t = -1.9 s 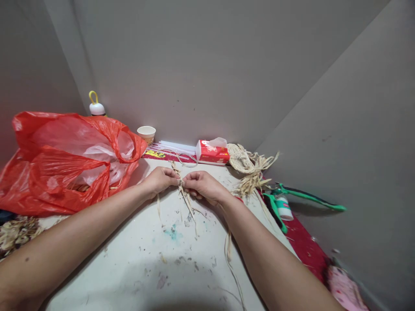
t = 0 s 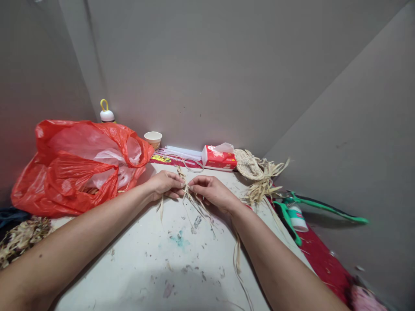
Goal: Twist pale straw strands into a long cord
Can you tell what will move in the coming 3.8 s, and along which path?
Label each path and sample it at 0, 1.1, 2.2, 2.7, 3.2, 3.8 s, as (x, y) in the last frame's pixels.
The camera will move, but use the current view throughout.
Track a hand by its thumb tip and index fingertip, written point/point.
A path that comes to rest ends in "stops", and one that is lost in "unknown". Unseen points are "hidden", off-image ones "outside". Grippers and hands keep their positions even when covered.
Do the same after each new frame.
left hand: (186, 186)/(185, 184) (185, 189)/(184, 188) (185, 194)/(189, 190) (186, 190)/(190, 194) (189, 189)/(190, 184) (185, 187)/(178, 191)
right hand: (189, 188)/(189, 188) (185, 187)/(191, 192) (185, 189)/(188, 196) (187, 189)/(194, 193) (187, 188)/(192, 192) (185, 192)/(189, 196)

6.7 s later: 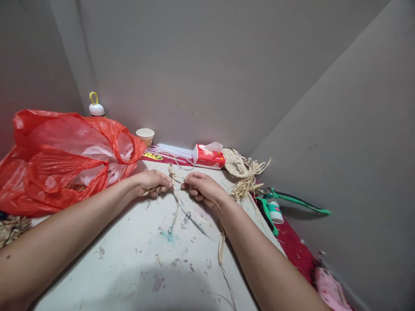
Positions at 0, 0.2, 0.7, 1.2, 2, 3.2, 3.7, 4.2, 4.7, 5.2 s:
left hand: (175, 188)/(172, 188) (175, 188)/(173, 188) (174, 188)/(172, 189) (176, 188)/(171, 189) (173, 190)/(175, 196) (174, 209)/(179, 208) (171, 180)/(171, 188) (173, 189)/(170, 194) (178, 189)/(171, 195) (179, 189)/(171, 193)
right hand: (185, 181)/(189, 180) (193, 176)/(195, 176) (176, 185)/(174, 183) (173, 191)/(174, 188) (175, 190)/(180, 197) (174, 189)/(178, 194) (176, 187)/(178, 192) (174, 193)/(179, 198) (176, 192)/(182, 200) (183, 193)/(186, 201)

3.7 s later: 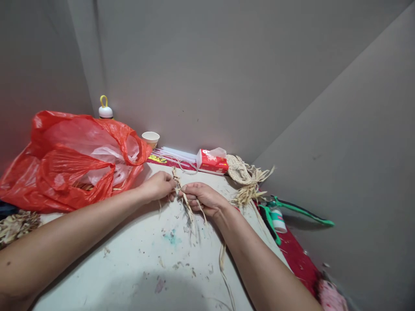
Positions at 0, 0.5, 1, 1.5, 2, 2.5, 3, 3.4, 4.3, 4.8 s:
long single pale straw strand: (222, 267) (222, 267) (222, 267) (222, 267) (222, 267) (222, 267) (222, 267) (222, 267) (222, 267) (225, 275)
left hand: (176, 183)/(176, 191) (177, 192)/(174, 196) (182, 192)/(175, 197) (183, 192)/(175, 195) (182, 190)/(176, 194) (176, 192)/(176, 192) (173, 192)/(174, 194) (173, 194)/(172, 196) stops
right hand: (181, 190)/(182, 195) (179, 195)/(183, 201) (180, 195)/(186, 203) (187, 196)/(189, 204) (179, 199)/(175, 204) (186, 182)/(189, 188) (188, 181)/(187, 181) (179, 172)/(180, 171) (254, 207)/(260, 220) (226, 214)/(231, 221)

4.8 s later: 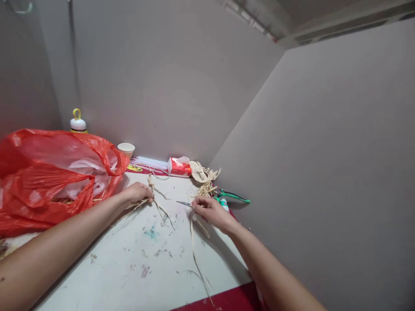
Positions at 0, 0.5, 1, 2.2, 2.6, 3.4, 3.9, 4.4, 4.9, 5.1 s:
long single pale straw strand: (193, 249) (188, 256) (187, 261) (187, 259) (188, 258) (188, 245) (189, 243) stops
right hand: (192, 206)/(195, 211) (166, 199)/(167, 202) (159, 202)/(163, 210) (155, 197)/(156, 204) (154, 200)/(155, 205) (152, 193)/(155, 201) (153, 197)/(160, 201) (155, 199)/(157, 203) (155, 196)/(156, 200) (155, 194)/(158, 198)

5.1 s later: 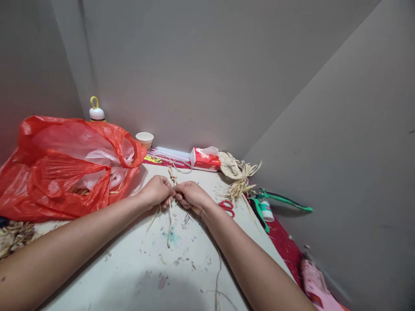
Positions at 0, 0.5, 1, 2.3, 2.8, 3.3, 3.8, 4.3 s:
pale straw cord with loose ends: (173, 189) (173, 187) (175, 188) (177, 190) (176, 189) (180, 189) (182, 186) (179, 187)
left hand: (175, 191)/(174, 192) (172, 193)/(176, 191) (177, 200)/(182, 185) (179, 186)/(177, 185) (180, 182)/(175, 182) (183, 168)/(177, 170) (189, 183)/(188, 180) (192, 239)/(185, 233)

